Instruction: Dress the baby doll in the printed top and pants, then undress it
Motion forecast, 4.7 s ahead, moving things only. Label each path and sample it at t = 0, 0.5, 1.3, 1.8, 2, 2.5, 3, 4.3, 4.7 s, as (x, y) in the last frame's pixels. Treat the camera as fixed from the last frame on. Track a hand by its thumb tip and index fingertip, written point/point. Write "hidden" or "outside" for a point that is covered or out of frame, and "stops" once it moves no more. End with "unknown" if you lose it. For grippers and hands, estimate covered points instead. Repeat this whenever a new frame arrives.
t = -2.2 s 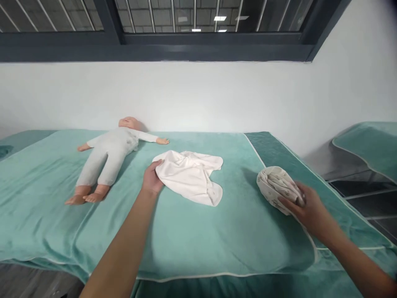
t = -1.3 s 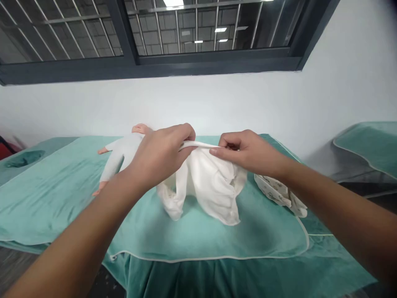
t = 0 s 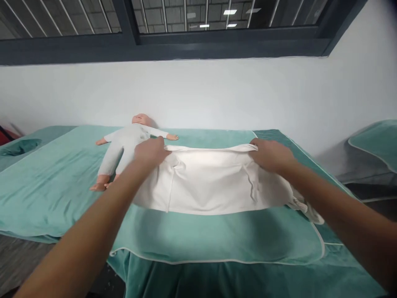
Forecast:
white printed baby top: (211, 180) (208, 183) (207, 175) (204, 171) (205, 169) (206, 167) (206, 168) (211, 172) (215, 173)
left hand: (170, 152)/(163, 149) (194, 162)/(193, 155) (193, 151)/(191, 147) (193, 164)/(193, 160) (190, 172)/(187, 167) (160, 180)/(158, 174) (150, 169)/(150, 169) (156, 164)/(158, 170) (156, 164)/(158, 170)
right hand: (254, 152)/(250, 149) (214, 164)/(217, 156) (211, 151)/(215, 146) (209, 160)/(211, 153) (209, 165)/(212, 157) (214, 181)/(217, 171) (214, 181)/(217, 172) unknown

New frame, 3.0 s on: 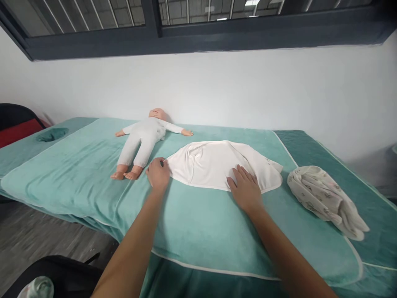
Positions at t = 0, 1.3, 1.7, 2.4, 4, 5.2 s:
baby doll with white cloth body: (146, 132) (146, 132) (146, 132) (146, 132) (226, 154) (228, 160)
white printed baby top: (217, 166) (222, 171) (226, 171) (245, 178) (245, 178) (193, 180)
left hand: (165, 161)/(165, 162) (172, 157)/(173, 163) (172, 157)/(173, 164) (138, 147)/(138, 143) (218, 155)/(215, 159) (184, 149)/(184, 150)

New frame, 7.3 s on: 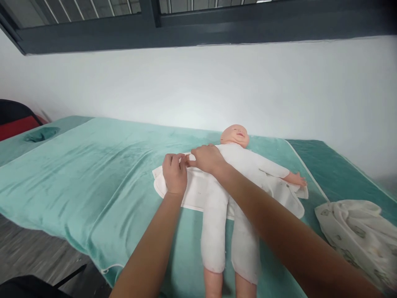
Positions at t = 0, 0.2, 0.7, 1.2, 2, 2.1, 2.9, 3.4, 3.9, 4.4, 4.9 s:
baby doll with white cloth body: (231, 179) (230, 179) (230, 179) (230, 179) (234, 171) (233, 171) (225, 171) stops
white printed baby top: (195, 189) (195, 190) (180, 183) (195, 190) (199, 190) (198, 190) (213, 179) (213, 170) (209, 173) (203, 171) (208, 178)
left hand: (182, 158)/(184, 157) (187, 161)/(191, 158) (198, 163)/(202, 160) (199, 159)/(196, 155) (209, 152)/(208, 153) (211, 149)/(210, 151) (229, 138)/(230, 138) (205, 185)/(200, 189) (175, 180)/(172, 168) (157, 166)/(159, 154) (229, 138)/(230, 135)
right hand: (186, 161)/(196, 159) (189, 160)/(195, 157) (197, 158)/(195, 155) (201, 156)/(198, 154) (256, 157)/(255, 154) (253, 156)/(254, 150) (241, 159)/(243, 148) (240, 158)/(244, 149) (242, 160)/(244, 149) (240, 161)/(243, 149) (240, 162)/(245, 161)

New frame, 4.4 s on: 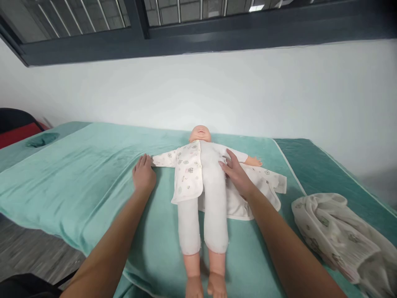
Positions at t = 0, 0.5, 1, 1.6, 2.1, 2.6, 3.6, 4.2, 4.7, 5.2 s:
baby doll with white cloth body: (202, 171) (202, 171) (198, 168) (197, 169) (197, 169) (201, 173) (201, 173) (201, 173) (205, 169) (205, 163)
white printed baby top: (190, 171) (191, 178) (233, 189) (236, 191) (240, 185) (206, 166) (198, 170) (199, 171) (204, 166) (205, 160)
left hand: (147, 168)/(150, 156) (209, 140)/(212, 137) (235, 151)/(241, 147) (229, 155)/(235, 154) (236, 161)/(234, 153) (203, 139)/(206, 138) (174, 201)/(176, 200) (165, 172)/(174, 171) (185, 158)/(193, 158) (183, 151)/(194, 151)
right hand: (219, 161)/(227, 150) (219, 161)/(226, 161) (223, 164)/(219, 157) (251, 161)/(258, 168) (268, 146)/(255, 151) (226, 174)/(217, 163) (227, 196)/(222, 195) (225, 186)/(231, 201) (223, 163)/(224, 165) (232, 158)/(226, 158)

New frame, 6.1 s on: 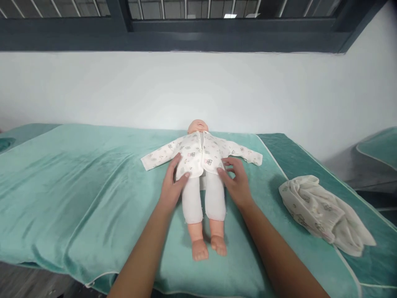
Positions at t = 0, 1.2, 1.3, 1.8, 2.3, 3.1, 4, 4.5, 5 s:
white printed baby top: (202, 154) (228, 169) (232, 173) (98, 247) stops
white printed baby pants: (323, 212) (323, 212) (323, 212) (323, 212) (326, 210) hidden hidden outside (197, 275)
right hand: (220, 170)/(224, 162) (256, 169)/(258, 173) (257, 172)/(260, 175) (275, 212)/(278, 205) (301, 222)/(308, 229) unknown

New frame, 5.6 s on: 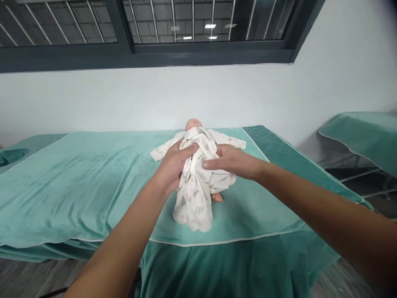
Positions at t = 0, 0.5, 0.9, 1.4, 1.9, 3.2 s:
white printed baby pants: (198, 177) (201, 181) (204, 191) (205, 213) (208, 212) (210, 169)
left hand: (202, 143)/(202, 141) (201, 155)/(203, 148) (212, 173)/(214, 170) (216, 190)/(215, 192) (221, 188)/(220, 191) (213, 142)/(208, 147)
right hand: (203, 162)/(198, 166) (211, 150)/(201, 152) (214, 158)/(206, 160) (221, 193)/(220, 189) (224, 190)/(215, 186) (220, 146)/(215, 151)

